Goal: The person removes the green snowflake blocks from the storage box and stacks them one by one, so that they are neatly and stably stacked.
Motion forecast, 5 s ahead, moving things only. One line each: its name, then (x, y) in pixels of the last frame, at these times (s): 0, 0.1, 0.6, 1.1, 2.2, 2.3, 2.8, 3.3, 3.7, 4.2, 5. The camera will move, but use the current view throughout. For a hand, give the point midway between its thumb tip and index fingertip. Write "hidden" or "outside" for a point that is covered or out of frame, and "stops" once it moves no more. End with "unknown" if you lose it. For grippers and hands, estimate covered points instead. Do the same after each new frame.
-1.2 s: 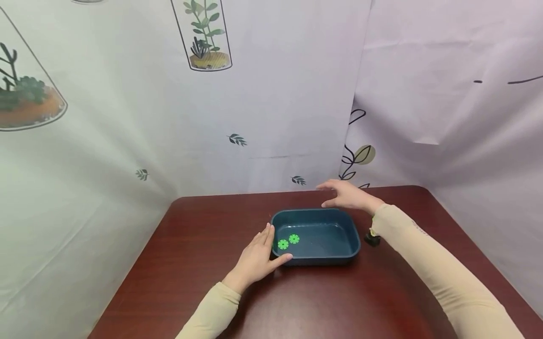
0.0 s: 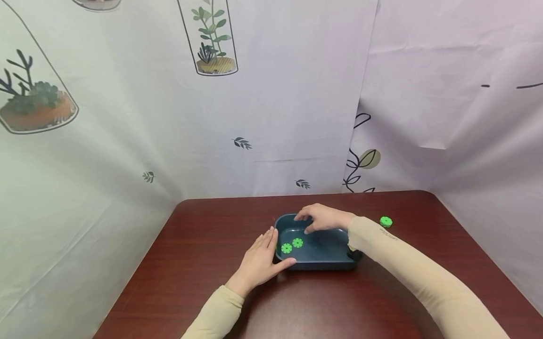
green snowflake block: (298, 243) (298, 243) (298, 243) (298, 243) (294, 243) (294, 244) (294, 242) (296, 243) (296, 238) (296, 222) (316, 196)
right hand: (297, 229) (296, 230) (291, 231) (291, 235) (290, 248) (291, 248) (291, 247) (292, 247) (292, 241) (292, 222) (313, 195)

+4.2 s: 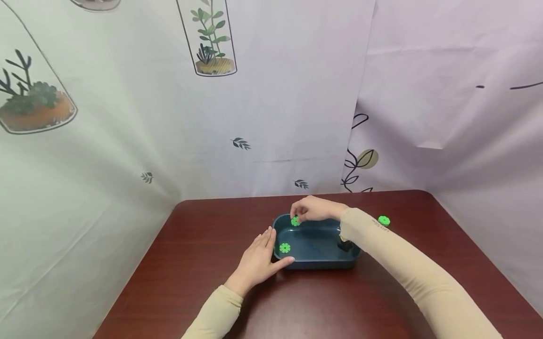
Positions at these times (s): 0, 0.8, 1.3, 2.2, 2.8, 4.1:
green snowflake block: (295, 221) (315, 196) (334, 181) (366, 175) (377, 179) (386, 206)
right hand: (291, 222) (312, 194) (332, 180) (367, 171) (379, 177) (391, 205)

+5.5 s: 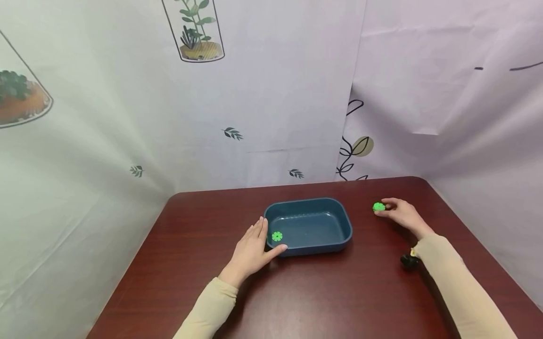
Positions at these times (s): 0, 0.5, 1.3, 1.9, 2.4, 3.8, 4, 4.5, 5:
right hand: (379, 207) (377, 209) (377, 209) (370, 194) (334, 190) (271, 236) (272, 239) (276, 244) (277, 244)

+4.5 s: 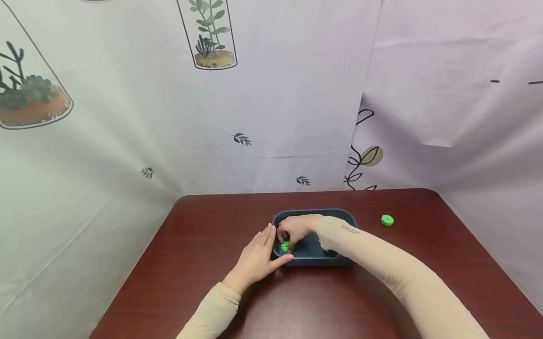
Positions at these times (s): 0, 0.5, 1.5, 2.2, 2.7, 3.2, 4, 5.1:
green snowflake block: (285, 246) (286, 245) (286, 210) (329, 172) (376, 165) (397, 183) (390, 215) hidden
right hand: (282, 251) (282, 250) (281, 208) (329, 171) (378, 161) (400, 180) (393, 213) unknown

